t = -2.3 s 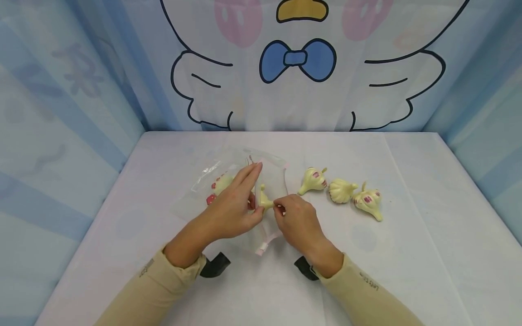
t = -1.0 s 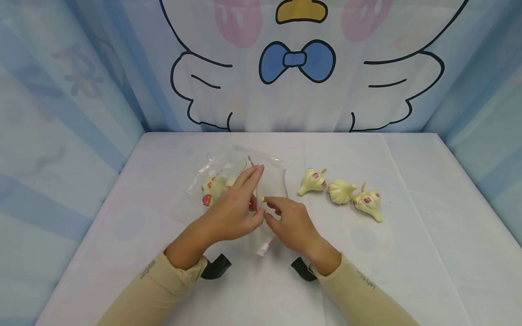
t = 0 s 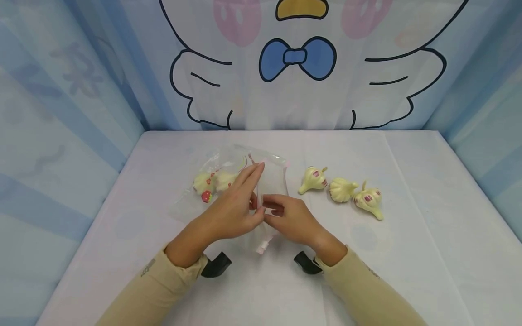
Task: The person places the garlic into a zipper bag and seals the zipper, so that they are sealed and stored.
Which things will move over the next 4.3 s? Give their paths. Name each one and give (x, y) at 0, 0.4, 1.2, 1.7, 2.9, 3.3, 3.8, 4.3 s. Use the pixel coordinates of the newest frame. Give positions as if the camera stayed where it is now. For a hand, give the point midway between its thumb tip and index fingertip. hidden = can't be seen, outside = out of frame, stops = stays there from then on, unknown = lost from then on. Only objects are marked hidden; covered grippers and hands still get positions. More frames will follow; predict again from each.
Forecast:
garlic bulb: (369, 200) (369, 200) (369, 200) (369, 200) (371, 200) (377, 199) (388, 186) (349, 190)
right hand: (265, 206) (306, 207) (372, 195) (377, 195) (383, 201) (392, 202) (404, 191) (369, 196)

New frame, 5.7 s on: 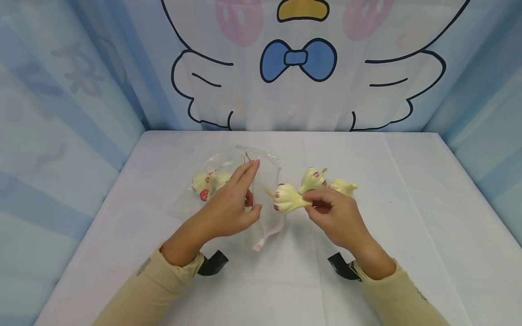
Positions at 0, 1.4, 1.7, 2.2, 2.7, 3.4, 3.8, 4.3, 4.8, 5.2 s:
garlic bulb: (287, 198) (276, 197) (270, 200) (266, 205) (263, 207) (215, 198) (210, 200) stops
right hand: (306, 204) (294, 202) (288, 204) (280, 206) (275, 210) (261, 216) (260, 218) (260, 216) (268, 210) (296, 197)

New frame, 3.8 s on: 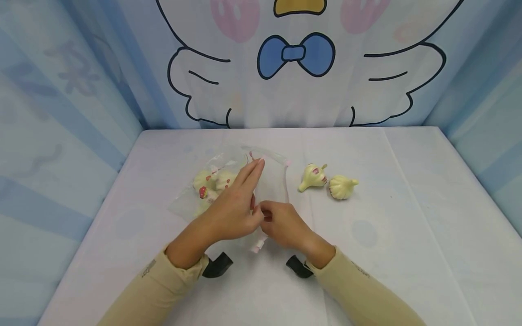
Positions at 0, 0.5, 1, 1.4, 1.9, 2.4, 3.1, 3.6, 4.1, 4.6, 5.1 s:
garlic bulb: (341, 187) (341, 187) (341, 187) (341, 187) (341, 187) (341, 187) (341, 187) (340, 188) (341, 188) (328, 187) (314, 191)
right hand: (259, 216) (259, 215) (267, 208) (295, 195) (334, 182) (355, 179) (353, 182) (353, 183) (357, 185) (347, 187) (336, 194)

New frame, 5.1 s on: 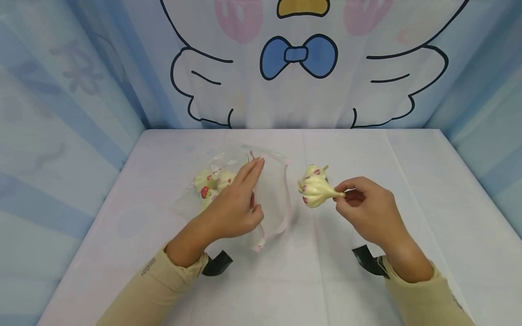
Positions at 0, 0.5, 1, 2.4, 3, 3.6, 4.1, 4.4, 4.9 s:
garlic bulb: (316, 191) (291, 202) (279, 197) (267, 193) (265, 199) (263, 200) (222, 196) (219, 197) (214, 200)
right hand: (338, 195) (315, 205) (299, 205) (281, 194) (276, 200) (273, 204) (269, 208) (267, 211) (261, 215)

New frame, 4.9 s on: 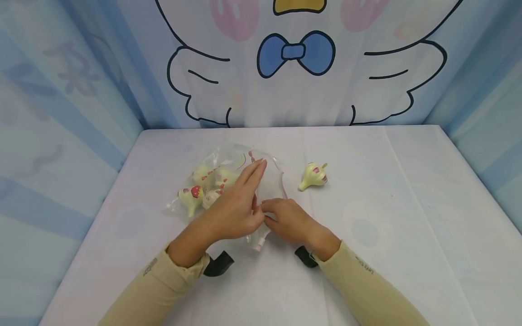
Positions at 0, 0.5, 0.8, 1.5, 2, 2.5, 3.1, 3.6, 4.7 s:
right hand: (260, 214) (267, 210) (281, 201) (309, 178) (312, 170) (314, 173) (316, 176) (318, 175) (327, 177)

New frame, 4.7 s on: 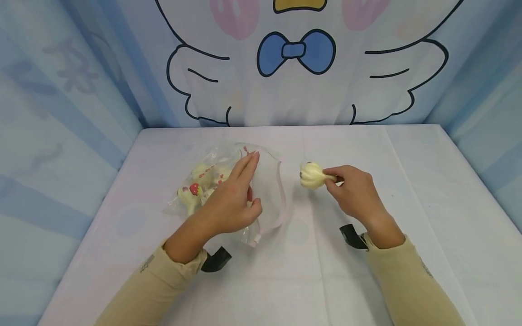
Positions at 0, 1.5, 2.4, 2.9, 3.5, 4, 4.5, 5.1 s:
garlic bulb: (312, 176) (271, 182) (273, 173) (271, 175) (269, 184) hidden hidden hidden
left hand: (260, 176) (258, 178) (266, 181) stops
right hand: (327, 176) (288, 188) (287, 182) (282, 183) (274, 185) (270, 188) (264, 196) (264, 193)

